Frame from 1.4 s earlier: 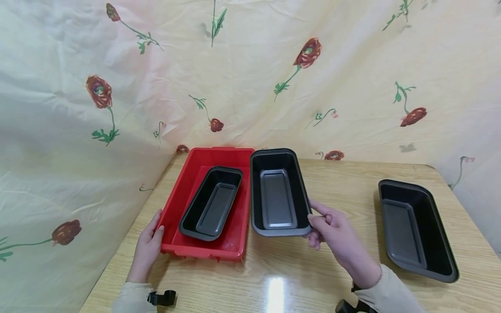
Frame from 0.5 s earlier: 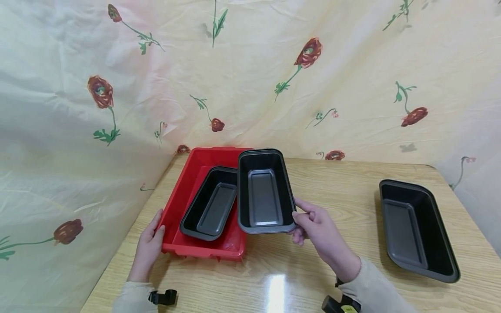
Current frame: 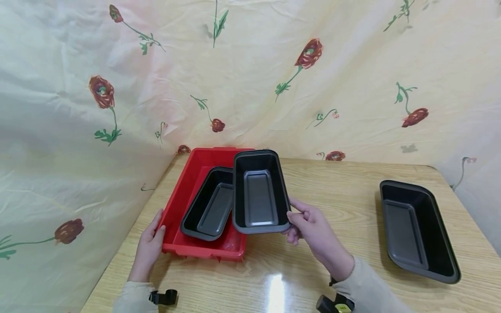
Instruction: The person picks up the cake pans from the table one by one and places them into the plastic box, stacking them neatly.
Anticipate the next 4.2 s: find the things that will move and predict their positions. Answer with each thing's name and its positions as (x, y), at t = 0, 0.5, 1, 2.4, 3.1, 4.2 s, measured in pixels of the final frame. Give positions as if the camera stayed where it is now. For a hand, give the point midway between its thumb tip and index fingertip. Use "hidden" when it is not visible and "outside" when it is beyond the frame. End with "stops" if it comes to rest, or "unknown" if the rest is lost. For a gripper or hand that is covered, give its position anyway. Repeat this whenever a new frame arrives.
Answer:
black rectangular loaf pan: (260, 191) (251, 191) (242, 192) (224, 198) (221, 199) (215, 198)
right hand: (295, 205) (284, 204) (275, 205) (255, 207) (250, 209) (241, 207)

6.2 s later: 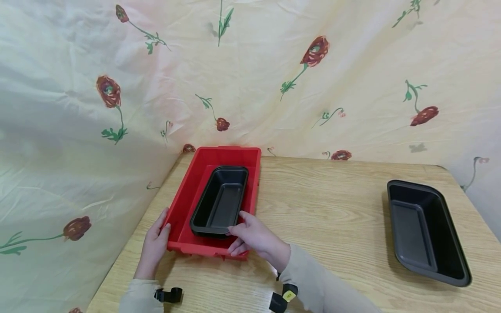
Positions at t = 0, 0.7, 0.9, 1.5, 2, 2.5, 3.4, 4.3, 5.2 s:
right hand: (242, 220) (243, 226) (247, 226) (259, 228) (269, 232) (280, 233) (309, 233) (337, 236) (365, 238)

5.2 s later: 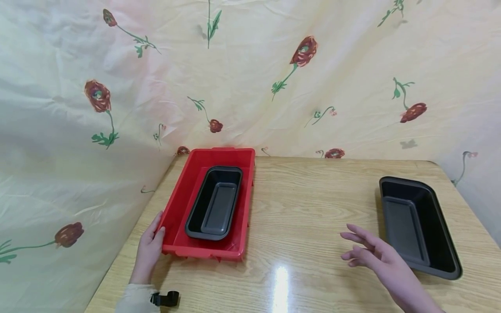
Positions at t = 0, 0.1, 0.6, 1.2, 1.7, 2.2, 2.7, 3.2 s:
right hand: (357, 235) (360, 235) (372, 238) (388, 241) (400, 240) (416, 242) (430, 246) (454, 249)

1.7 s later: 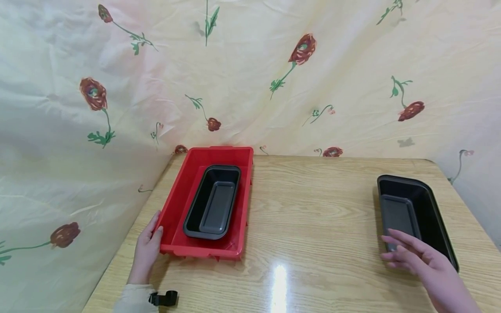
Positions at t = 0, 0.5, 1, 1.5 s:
right hand: (398, 238) (414, 240) (427, 244) (451, 246)

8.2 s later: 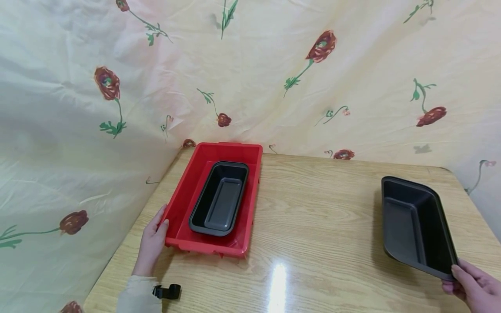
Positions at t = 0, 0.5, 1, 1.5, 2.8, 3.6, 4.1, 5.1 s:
black rectangular loaf pan: hidden hidden hidden (394, 210) (361, 202) (346, 197) (337, 195) (323, 191)

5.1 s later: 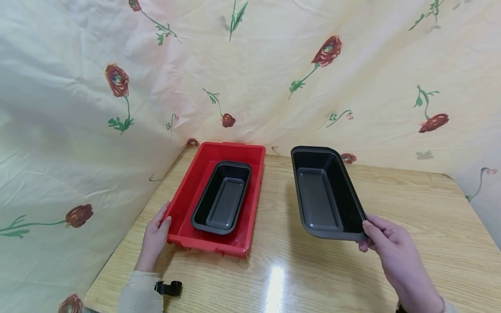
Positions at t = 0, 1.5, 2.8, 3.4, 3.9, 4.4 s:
black rectangular loaf pan: (326, 192) (297, 191) (273, 189) (262, 187) (251, 186) (241, 186)
right hand: (369, 218) (336, 214) (308, 209) (294, 205) (283, 205) (271, 204)

